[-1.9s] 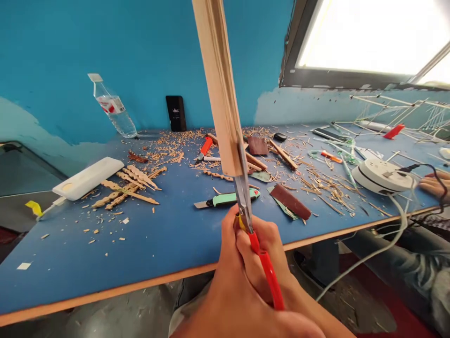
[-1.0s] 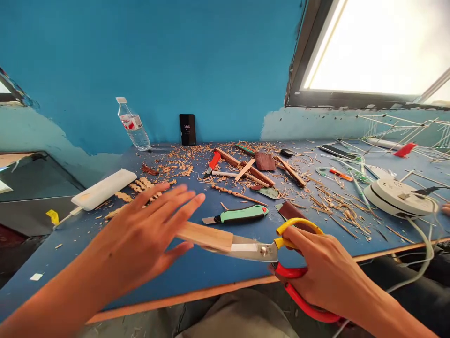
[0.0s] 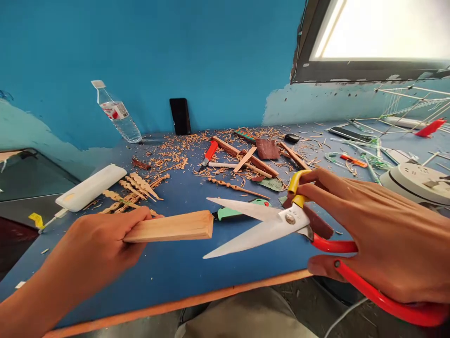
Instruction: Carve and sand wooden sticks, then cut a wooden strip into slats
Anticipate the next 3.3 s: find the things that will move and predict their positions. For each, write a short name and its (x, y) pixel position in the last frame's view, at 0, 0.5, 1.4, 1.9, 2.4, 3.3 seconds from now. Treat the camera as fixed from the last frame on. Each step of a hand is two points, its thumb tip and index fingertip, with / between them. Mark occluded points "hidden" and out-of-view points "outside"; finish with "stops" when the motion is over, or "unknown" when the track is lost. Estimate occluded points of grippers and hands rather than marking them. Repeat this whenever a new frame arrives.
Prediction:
light wooden strip: (165, 228) (177, 233) (200, 227) (205, 228) (203, 73) (183, 81)
scissors with red and yellow handles: (315, 212) (273, 220) (270, 219) (275, 221) (266, 183) (204, 153)
left hand: (131, 228)/(149, 225) (142, 231)/(154, 225) (174, 223)/(172, 234) (177, 228)/(179, 236) (199, 167)/(128, 99) (211, 157)/(210, 153)

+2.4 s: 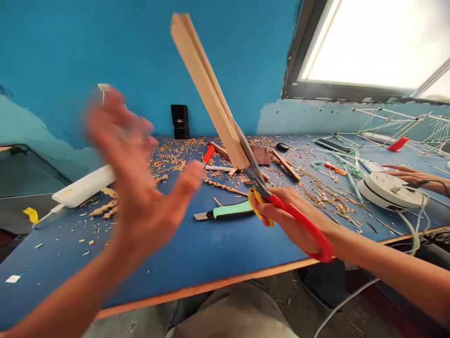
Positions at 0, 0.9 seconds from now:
light wooden strip: (210, 91) (190, 94)
scissors with red and yellow handles: (257, 182) (204, 156)
left hand: (205, 164)/(153, 109) (211, 160)/(210, 156)
right hand: (259, 203)/(266, 218) (184, 171)/(189, 167)

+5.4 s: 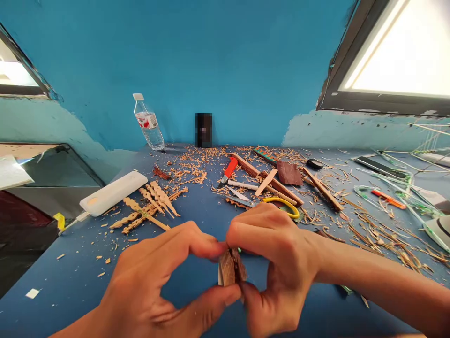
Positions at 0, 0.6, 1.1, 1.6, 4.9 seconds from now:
light wooden strip: (231, 267) (228, 264) outside (231, 267) hidden
scissors with red and yellow handles: (259, 204) (259, 204) (259, 204) (259, 204) (303, 316)
right hand: (253, 288)/(258, 274) (246, 287)/(246, 281) (283, 318)/(266, 308) (268, 288)/(255, 277) outside

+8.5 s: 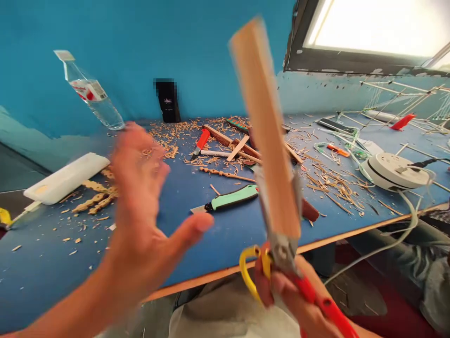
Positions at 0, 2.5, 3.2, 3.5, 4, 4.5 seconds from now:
light wooden strip: (267, 131) hidden hidden (274, 127) (112, 173) (56, 80)
scissors with red and yellow handles: (283, 255) hidden hidden (274, 211) (222, 219) (214, 177)

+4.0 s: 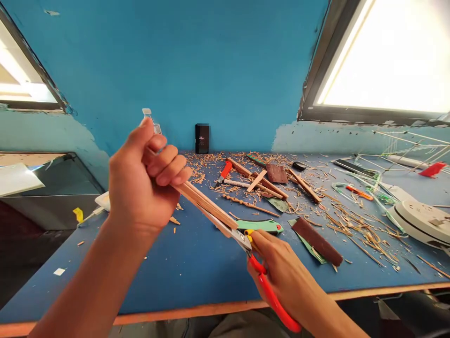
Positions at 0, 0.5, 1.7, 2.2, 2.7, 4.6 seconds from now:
light wooden strip: (193, 194) (182, 146) hidden hidden (225, 161) (231, 233)
scissors with red and yellow handles: (246, 244) (243, 205) (250, 186) (231, 189) (238, 180) (238, 180)
left hand: (144, 118)/(158, 143) (150, 80)/(125, 98) unknown
right hand: (254, 262)/(260, 265) (246, 218)/(259, 219) (252, 213)/(260, 203) (237, 188)/(238, 182) (225, 163)/(218, 150) (238, 237)/(242, 243)

